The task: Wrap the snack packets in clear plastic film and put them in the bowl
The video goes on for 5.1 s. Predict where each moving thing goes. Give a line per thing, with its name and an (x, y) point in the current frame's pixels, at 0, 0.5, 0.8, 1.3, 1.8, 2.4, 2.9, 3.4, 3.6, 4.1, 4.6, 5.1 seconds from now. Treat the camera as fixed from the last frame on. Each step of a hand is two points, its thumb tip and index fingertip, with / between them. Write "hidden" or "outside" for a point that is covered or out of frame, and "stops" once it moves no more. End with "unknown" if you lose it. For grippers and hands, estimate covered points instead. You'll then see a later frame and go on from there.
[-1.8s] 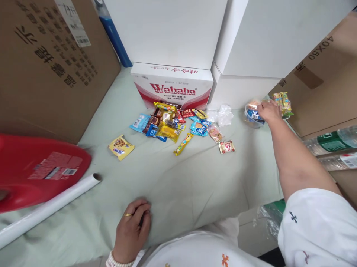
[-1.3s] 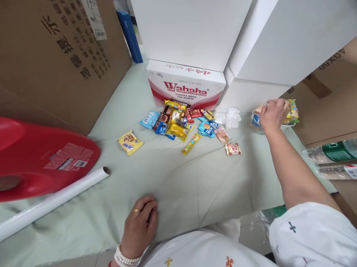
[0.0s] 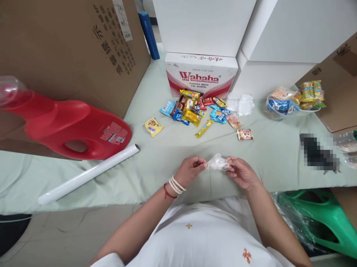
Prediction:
clear plastic film sheet: (218, 162) (211, 172) (216, 164) (211, 157) (210, 163) (208, 160) (209, 167) (210, 159) (209, 156) (213, 158) (214, 156) (210, 158)
left hand: (209, 165)/(206, 167) (207, 166)/(202, 170) (204, 162)/(200, 168) (207, 163)/(202, 164) (198, 160)/(194, 167) (215, 169)/(210, 170) (195, 156)/(192, 160) (198, 157)/(193, 161) (199, 157)/(198, 164) (208, 164)/(206, 175) (202, 170)/(198, 173) (200, 166)/(195, 169)
right hand: (227, 162)/(231, 166) (222, 171)/(221, 168) (225, 164)/(225, 166) (222, 161)/(222, 162) (230, 164)/(231, 165) (223, 171)/(224, 166) (222, 157)/(222, 163) (223, 156)/(224, 159) (223, 154)/(224, 157) (224, 152)/(225, 155) (230, 150)/(232, 152) (220, 181)/(216, 181)

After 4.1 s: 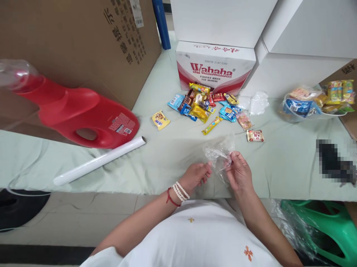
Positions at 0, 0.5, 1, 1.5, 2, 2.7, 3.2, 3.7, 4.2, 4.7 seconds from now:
clear plastic film sheet: (219, 158) (220, 156) (216, 157) (214, 161) (212, 162) (210, 151) (216, 147) (220, 148) (216, 146) (215, 155)
left hand: (214, 163)/(210, 174) (207, 170)/(203, 172) (206, 165)/(199, 167) (208, 170)/(202, 172) (209, 163)/(200, 163) (198, 144)/(197, 153) (181, 147)/(181, 142) (214, 148)/(225, 143) (210, 147)/(201, 142) (194, 151)/(189, 148)
right hand: (231, 153)/(232, 156) (238, 151)/(240, 153) (225, 182)/(220, 182) (220, 166)/(220, 169) (218, 162)/(217, 161) (231, 148)/(229, 152) (239, 153)/(243, 142) (229, 154)/(225, 153) (229, 151)/(224, 151) (240, 148)/(239, 149)

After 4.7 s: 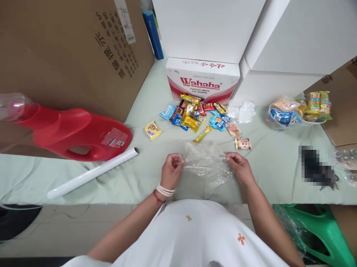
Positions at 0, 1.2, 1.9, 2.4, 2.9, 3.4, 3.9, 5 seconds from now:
clear plastic film sheet: (205, 163) (197, 171) stops
long yellow snack stick packet: (202, 134) (202, 134) (202, 134) (202, 127) (206, 114) (214, 140) (223, 174) (193, 164)
yellow and dark brown snack packet: hidden hidden hidden hidden (204, 113) (211, 139) (220, 173) (193, 169)
left hand: (184, 162)/(179, 158) (171, 151)/(174, 156) (178, 175)/(185, 155) (174, 174)/(186, 161) (172, 173)/(184, 159) (176, 172)/(185, 159) (175, 174)/(185, 158) (164, 178)/(166, 184)
right hand: (227, 157)/(227, 158) (218, 153)/(220, 153) (228, 142)/(227, 143) (204, 131)/(203, 128) (203, 118)/(207, 117) (199, 100)/(201, 97) (220, 180)/(223, 178) (198, 174)/(191, 164)

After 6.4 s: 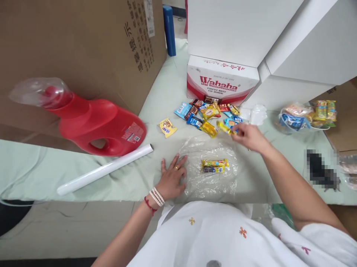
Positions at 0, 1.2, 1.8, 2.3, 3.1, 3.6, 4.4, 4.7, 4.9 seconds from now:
clear plastic film sheet: (211, 168) (211, 168) (211, 168) (211, 168) (209, 166) (205, 159) (205, 169) (200, 169) (200, 168)
long yellow snack stick packet: (215, 162) (208, 166) (225, 158) (203, 166) (211, 166) (210, 164) (205, 167) stops
yellow and dark brown snack packet: (213, 170) (207, 169) (225, 161) (204, 171) (210, 172) (210, 167) (205, 169) stops
yellow snack bar packet: (225, 128) (209, 172) (228, 165) (204, 176) (210, 177) (209, 168) (205, 170) stops
left hand: (181, 184)/(184, 179) (193, 187)/(198, 183) (190, 188)/(194, 172) (189, 195)/(197, 181) (183, 174)/(183, 175) (184, 165)/(196, 159) (196, 168)/(198, 161) (176, 177)/(179, 182) (174, 161)/(176, 158)
right hand: (231, 135)/(230, 132) (215, 175)/(212, 167) (227, 170)/(221, 158) (208, 178)/(203, 165) (230, 172)/(227, 175) (211, 152)/(208, 143) (210, 175)/(201, 173) stops

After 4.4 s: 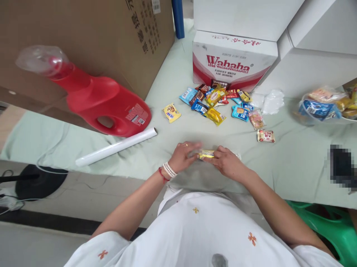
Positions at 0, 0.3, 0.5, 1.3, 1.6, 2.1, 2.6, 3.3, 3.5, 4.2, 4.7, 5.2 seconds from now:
clear plastic film sheet: (206, 155) (202, 156) (202, 155) (214, 155) (218, 155) (209, 155) (210, 157) (248, 148) (247, 149) (342, 102) (350, 96) (344, 103)
long yellow snack stick packet: (206, 154) (205, 153) (206, 153) (213, 156) (217, 154) (210, 155) (209, 157) (246, 148) (245, 150) (342, 102) (349, 96) (344, 103)
yellow and dark brown snack packet: (206, 156) (205, 156) (206, 155) (212, 157) (217, 157) (213, 158) (208, 160) (237, 153) (236, 154) hidden hidden hidden
yellow snack bar packet: (206, 156) (205, 156) (206, 156) (213, 158) (217, 157) (210, 159) (207, 163) (241, 149) (241, 150) (342, 102) (349, 96) (344, 103)
left hand: (197, 154)/(199, 147) (177, 161)/(179, 166) (175, 144)/(178, 143) (208, 153)/(209, 156) (209, 152)/(209, 154) (209, 152)/(210, 145) (214, 155)/(208, 151) (238, 147)/(227, 141) (245, 154)/(237, 146) (205, 158)/(201, 155) (204, 161)/(204, 158) (200, 162)/(201, 161)
right hand: (211, 162)/(202, 160) (212, 160)/(203, 158) (212, 160)/(201, 158) (218, 158)/(211, 154) (229, 157)/(230, 155) (216, 154)/(212, 157) (218, 156)/(212, 150) (242, 159)/(240, 149) (245, 161)/(243, 151) (332, 115)/(337, 111) (334, 106)/(334, 101) (273, 111)/(270, 114)

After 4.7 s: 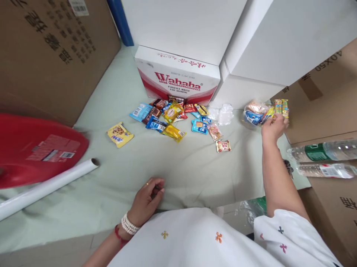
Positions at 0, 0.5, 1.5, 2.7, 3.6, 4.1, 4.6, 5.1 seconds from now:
clear plastic film sheet: hidden (227, 116) (182, 168) (194, 180) (190, 169) (181, 175) (175, 177) (178, 178)
crumpled clear plastic film piece: hidden hidden (215, 135) (207, 135) stops
left hand: (164, 189)/(165, 184) (159, 191)/(162, 188) (179, 166)/(178, 169) (185, 177)/(181, 179) (179, 182)/(171, 186) (180, 189)/(173, 191) (165, 182)/(157, 184) (172, 177)/(166, 169)
right hand: (265, 118)/(264, 114) (227, 123)/(225, 126) (208, 149)/(208, 141) (206, 170)/(206, 171) (214, 171)/(214, 174) (188, 168)/(190, 168) (181, 168)/(184, 172) (185, 168)/(187, 167)

